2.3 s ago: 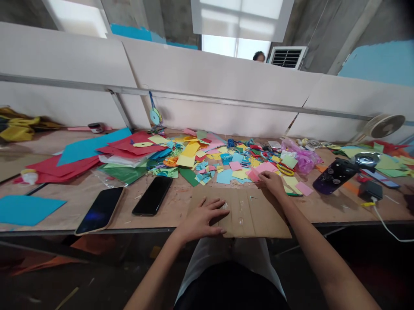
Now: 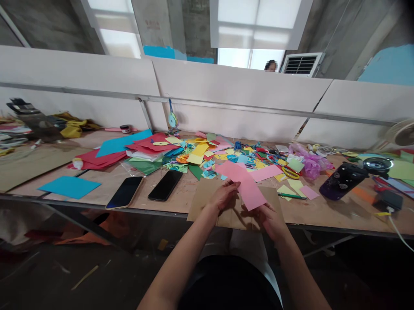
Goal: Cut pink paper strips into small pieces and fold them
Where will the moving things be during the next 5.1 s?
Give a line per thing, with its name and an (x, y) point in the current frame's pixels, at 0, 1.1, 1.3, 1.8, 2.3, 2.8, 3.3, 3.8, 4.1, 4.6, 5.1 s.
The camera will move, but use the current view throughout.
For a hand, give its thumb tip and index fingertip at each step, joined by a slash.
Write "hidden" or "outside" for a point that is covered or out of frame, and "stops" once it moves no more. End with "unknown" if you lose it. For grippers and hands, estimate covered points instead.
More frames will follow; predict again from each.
pink paper strip: (243, 181) (240, 180) (237, 178) (240, 181) (239, 179) (240, 181) (237, 178) (234, 175) stops
left hand: (241, 183)/(239, 180) (245, 188)/(242, 189) (243, 186)/(243, 186) (246, 187)/(248, 188) (247, 188)/(250, 190) (250, 192)/(250, 190) (247, 190)/(246, 188) (247, 190)/(247, 187) (246, 189)/(246, 187) (248, 191)/(246, 189) (249, 190)/(246, 191)
right hand: (257, 201)/(252, 195) (258, 200)/(251, 199) (258, 198)/(254, 194) (255, 191)/(255, 194) stops

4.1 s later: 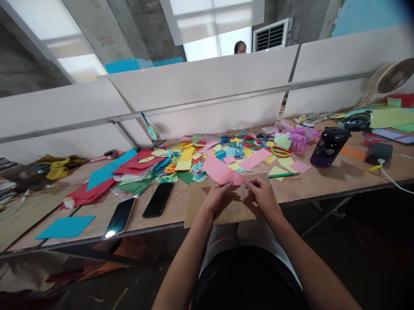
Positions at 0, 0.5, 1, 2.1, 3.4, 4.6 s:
pink paper strip: (221, 172) (220, 171) (220, 172) (220, 173) (241, 184) (235, 169)
right hand: (245, 181)/(247, 186) (245, 181)/(247, 187) (245, 181)/(247, 187) (253, 178)/(256, 184) (243, 182)/(246, 183) (240, 183)/(242, 183)

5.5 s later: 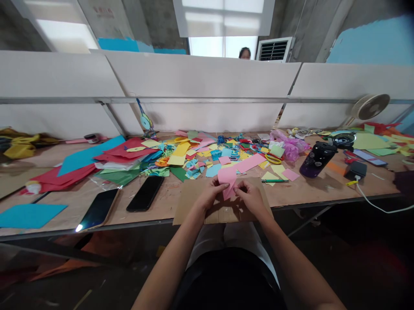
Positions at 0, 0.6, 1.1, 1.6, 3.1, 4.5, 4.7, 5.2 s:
pink paper strip: (228, 181) (228, 183) (224, 178) (222, 179) (218, 178) stops
small metal snips: hidden hidden hidden hidden (259, 154) (237, 183) stops
left hand: (231, 185)/(230, 176) (231, 185)/(229, 177) (228, 179)/(223, 172) (225, 180)/(220, 171) (223, 179)/(216, 171) stops
right hand: (235, 188)/(237, 192) (236, 190)/(238, 193) (240, 159)/(238, 159) (235, 158)/(233, 156) (256, 159)/(254, 159) (239, 187)/(240, 190) stops

